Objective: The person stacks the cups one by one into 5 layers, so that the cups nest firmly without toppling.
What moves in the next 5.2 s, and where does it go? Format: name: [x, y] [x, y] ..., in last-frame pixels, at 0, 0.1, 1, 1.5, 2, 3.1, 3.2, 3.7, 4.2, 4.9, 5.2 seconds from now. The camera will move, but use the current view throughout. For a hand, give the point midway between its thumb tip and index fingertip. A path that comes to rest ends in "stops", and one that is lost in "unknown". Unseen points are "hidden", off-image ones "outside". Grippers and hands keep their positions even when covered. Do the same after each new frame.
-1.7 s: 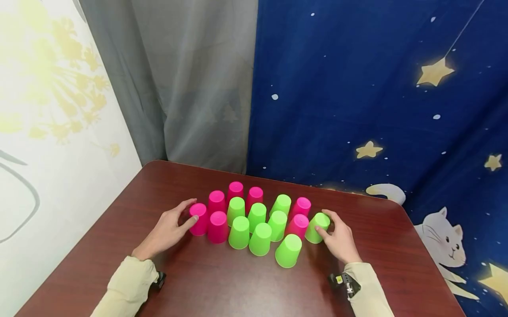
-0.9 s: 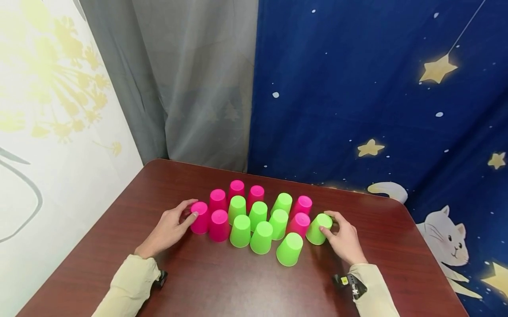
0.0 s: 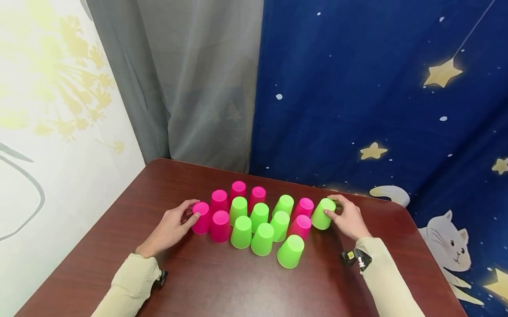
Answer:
green plastic cup: [323, 214] [322, 210] [297, 190] [285, 184] [277, 185] stops
pink plastic cup: [201, 218] [201, 218] [201, 218] [201, 219] [201, 219] [201, 219] [201, 219] [201, 218] [199, 215] [201, 196] [202, 193]
left hand: [195, 211] [195, 211] [196, 212] [196, 212] [195, 213] [197, 211] [197, 212] [198, 212] [195, 208] [197, 188] [198, 184]
right hand: [323, 205] [322, 201] [295, 183] [281, 178] [274, 178] [277, 171] [280, 172] [288, 177] [296, 191] [302, 203] [302, 205]

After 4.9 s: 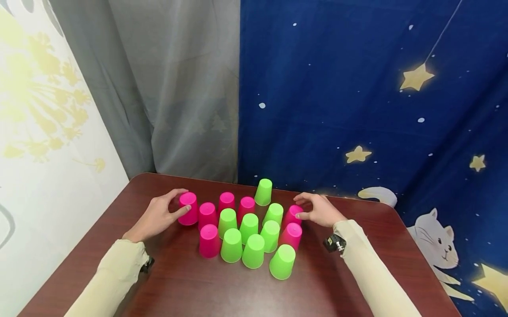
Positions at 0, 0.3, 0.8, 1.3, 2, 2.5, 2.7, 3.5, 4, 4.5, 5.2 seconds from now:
pink plastic cup: [188, 209] [189, 205] [202, 191] [214, 186] [231, 184] [237, 186] [238, 186] [245, 189] stops
left hand: [183, 201] [184, 196] [197, 183] [210, 177] [227, 177] [233, 180] [234, 180] [239, 185] [240, 185] [228, 186] [205, 227]

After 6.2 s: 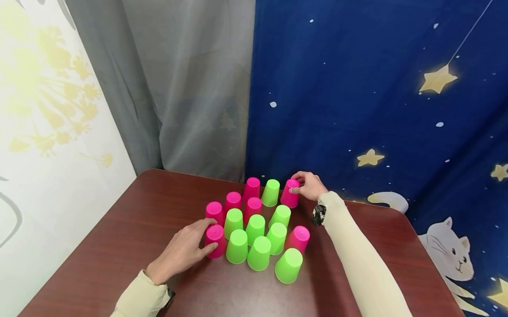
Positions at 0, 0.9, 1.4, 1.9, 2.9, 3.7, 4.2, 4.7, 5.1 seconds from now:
pink plastic cup: [215, 241] [214, 241] [206, 243] [190, 240] [188, 211] [203, 194] [215, 188] [225, 186] [228, 186]
left hand: [212, 235] [211, 236] [201, 237] [186, 235] [182, 205] [198, 188] [210, 181] [221, 180] [224, 180]
right hand: [287, 186] [285, 189] [289, 186] [299, 189] [295, 215] [295, 228] [296, 235] stops

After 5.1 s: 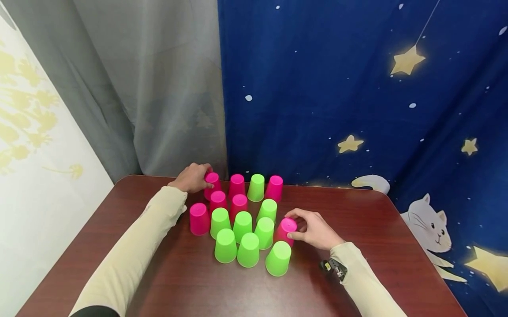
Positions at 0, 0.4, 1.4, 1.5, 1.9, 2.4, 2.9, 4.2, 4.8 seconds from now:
pink plastic cup: [286, 232] [285, 232] [286, 232] [286, 232] [286, 231] [287, 226] [290, 210] [292, 193] [292, 194]
pink plastic cup: [199, 218] [199, 218] [199, 218] [199, 218] [199, 218] [199, 218] [200, 218] [199, 219] [193, 210]
left hand: [207, 180] [209, 180] [212, 182] [211, 182] [205, 180] [190, 198] [194, 213] [193, 214] [187, 205]
right hand: [282, 229] [281, 229] [281, 229] [281, 229] [281, 228] [283, 219] [288, 202] [291, 185] [290, 185]

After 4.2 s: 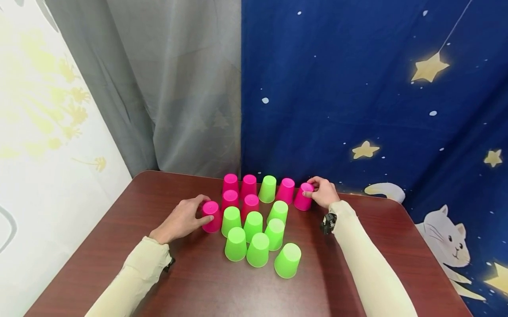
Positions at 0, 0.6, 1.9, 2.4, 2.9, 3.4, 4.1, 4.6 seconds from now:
pink plastic cup: [211, 217] [206, 208] [233, 168] [239, 168] stops
left hand: [206, 211] [201, 202] [229, 161] [235, 160] [236, 160] [235, 161] [221, 171] [212, 200]
right hand: [302, 188] [302, 188] [287, 235] [287, 244] [284, 250] [283, 255] [282, 254] [281, 249]

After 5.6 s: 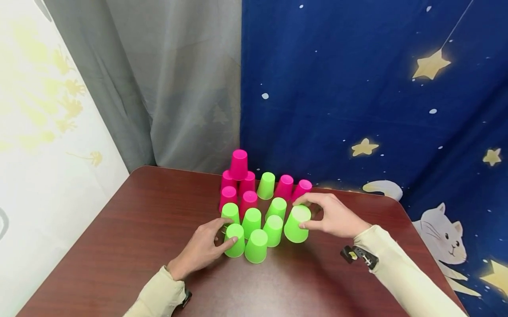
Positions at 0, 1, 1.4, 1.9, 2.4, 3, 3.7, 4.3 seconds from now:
green plastic cup: [298, 224] [284, 180] [275, 175] [266, 168] [262, 166] stops
green plastic cup: [234, 240] [234, 241] [235, 241] [235, 241] [235, 241] [235, 241] [231, 239] [234, 229]
right hand: [293, 219] [278, 172] [268, 166] [261, 159] [256, 158] [256, 157] [273, 157] [280, 177]

